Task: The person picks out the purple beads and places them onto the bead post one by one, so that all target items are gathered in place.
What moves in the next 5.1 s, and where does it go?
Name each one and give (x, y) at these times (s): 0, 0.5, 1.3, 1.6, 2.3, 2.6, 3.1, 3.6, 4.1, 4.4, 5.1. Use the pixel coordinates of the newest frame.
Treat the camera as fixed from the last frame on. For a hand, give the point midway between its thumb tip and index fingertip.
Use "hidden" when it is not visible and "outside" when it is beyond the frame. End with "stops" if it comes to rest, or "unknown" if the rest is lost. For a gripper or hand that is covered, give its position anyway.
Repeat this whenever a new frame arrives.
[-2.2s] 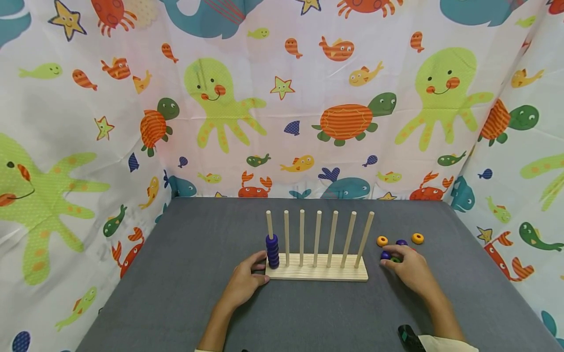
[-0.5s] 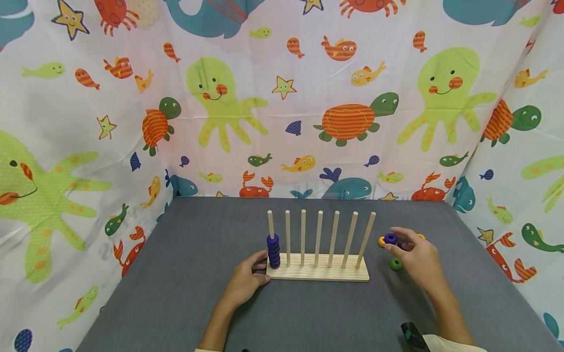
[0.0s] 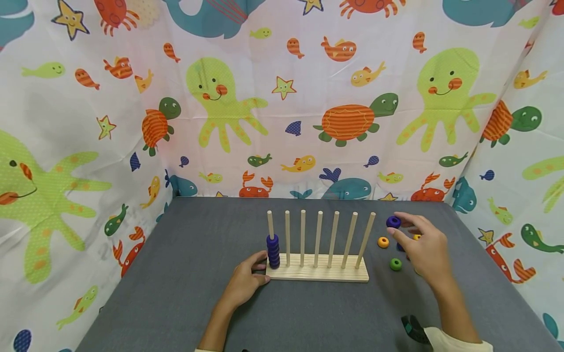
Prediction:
purple bead: (393, 222) (384, 206) (338, 205) (319, 208) (286, 212) (277, 213) (270, 212) (270, 212) (272, 234) stops
right hand: (391, 221) (382, 207) (340, 208) (322, 210) (289, 213) (280, 214) (273, 213) (271, 213) (275, 214) (287, 210) (342, 202)

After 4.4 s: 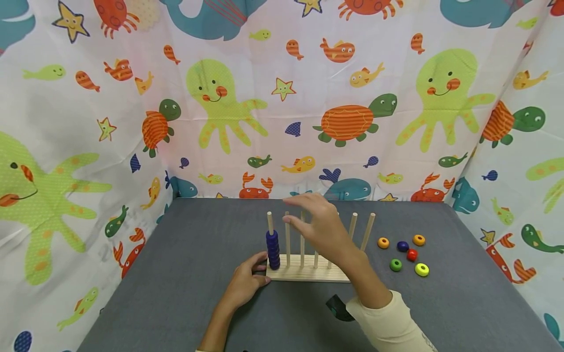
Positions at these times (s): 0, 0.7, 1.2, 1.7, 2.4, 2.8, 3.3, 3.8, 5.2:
purple bead: (403, 245) (403, 245) (403, 245) (403, 245) (403, 245) (403, 245) (402, 244) (402, 245) (403, 220)
right hand: (286, 210) (342, 203) (382, 204) (400, 212) (402, 229) (402, 236) (401, 242) (401, 244) (400, 219)

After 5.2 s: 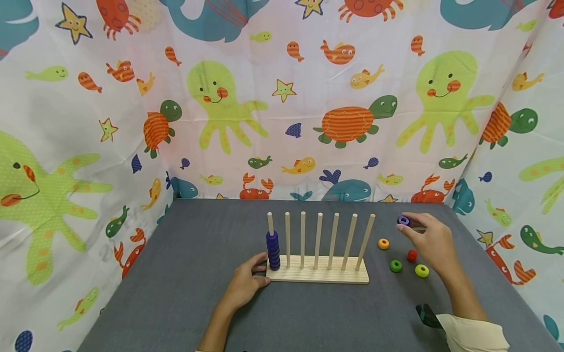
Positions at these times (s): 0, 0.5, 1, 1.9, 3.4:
purple bead: (403, 221) (394, 208) (370, 199) (315, 205) (270, 212)
right hand: (400, 220) (391, 206) (370, 200) (319, 207) (273, 212)

